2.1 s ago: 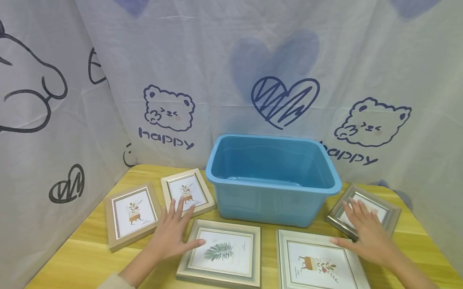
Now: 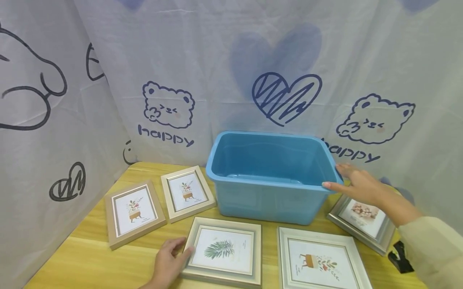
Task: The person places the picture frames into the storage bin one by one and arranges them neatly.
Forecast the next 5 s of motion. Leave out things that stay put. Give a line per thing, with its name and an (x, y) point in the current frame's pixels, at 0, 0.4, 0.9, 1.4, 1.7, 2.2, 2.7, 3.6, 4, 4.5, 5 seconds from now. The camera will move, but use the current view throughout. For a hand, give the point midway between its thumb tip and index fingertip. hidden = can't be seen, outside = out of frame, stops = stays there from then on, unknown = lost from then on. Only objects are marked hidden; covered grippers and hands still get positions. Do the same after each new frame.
silver picture frame with green leaf print: (221, 251) (221, 251) (221, 250) (223, 249) (224, 248) (224, 244) (222, 244) (214, 235) (207, 230) (202, 226) (191, 222)
left hand: (192, 238) (193, 239) (194, 240) (194, 235) (193, 232) (190, 233) (187, 235) (179, 217) (175, 208) (173, 202) (167, 198)

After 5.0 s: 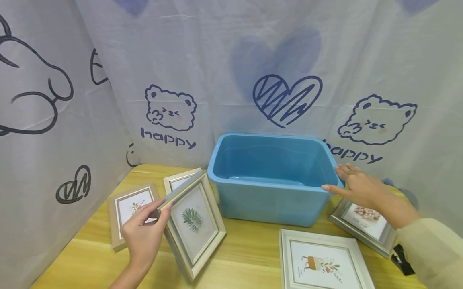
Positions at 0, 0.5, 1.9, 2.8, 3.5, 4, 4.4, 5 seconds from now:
silver picture frame with green leaf print: (192, 223) (186, 219) (188, 173) (193, 133) (208, 130) (222, 133) (227, 142) (232, 159)
left hand: (169, 199) (171, 196) (177, 171) (179, 145) (190, 141) (206, 143) (213, 154) (221, 161)

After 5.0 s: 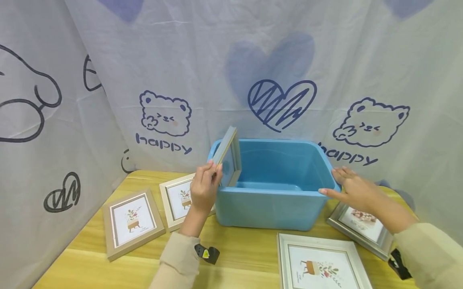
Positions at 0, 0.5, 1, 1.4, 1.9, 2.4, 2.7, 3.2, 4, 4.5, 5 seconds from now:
left hand: (217, 164) (215, 164) (214, 167) (215, 167) (216, 166) (208, 162) (193, 160) (164, 165) (128, 183) (118, 196) (109, 209)

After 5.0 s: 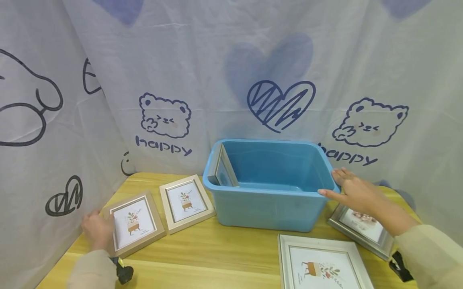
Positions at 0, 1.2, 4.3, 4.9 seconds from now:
left hand: (109, 211) (115, 220) (103, 202) (107, 193)

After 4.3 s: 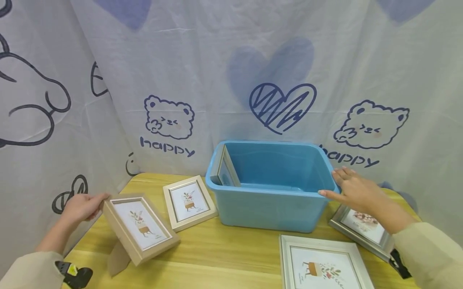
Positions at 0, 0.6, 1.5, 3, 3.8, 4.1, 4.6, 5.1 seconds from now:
light wooden picture frame with deer print: (140, 227) (139, 221) (134, 206) (145, 205) (157, 197) (161, 189) (166, 185) (169, 179)
left hand: (109, 201) (113, 192) (118, 190) (137, 188) (149, 178) (150, 171) (153, 168) (153, 164)

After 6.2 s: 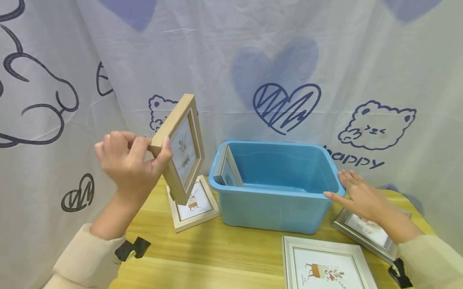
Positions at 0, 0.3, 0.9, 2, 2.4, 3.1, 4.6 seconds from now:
light wooden picture frame with deer print: (181, 149) (191, 141) (217, 134) (246, 141) (246, 150) (241, 163) (235, 170)
left hand: (159, 143) (168, 137) (199, 132) (236, 140) (236, 148) (232, 159) (222, 169)

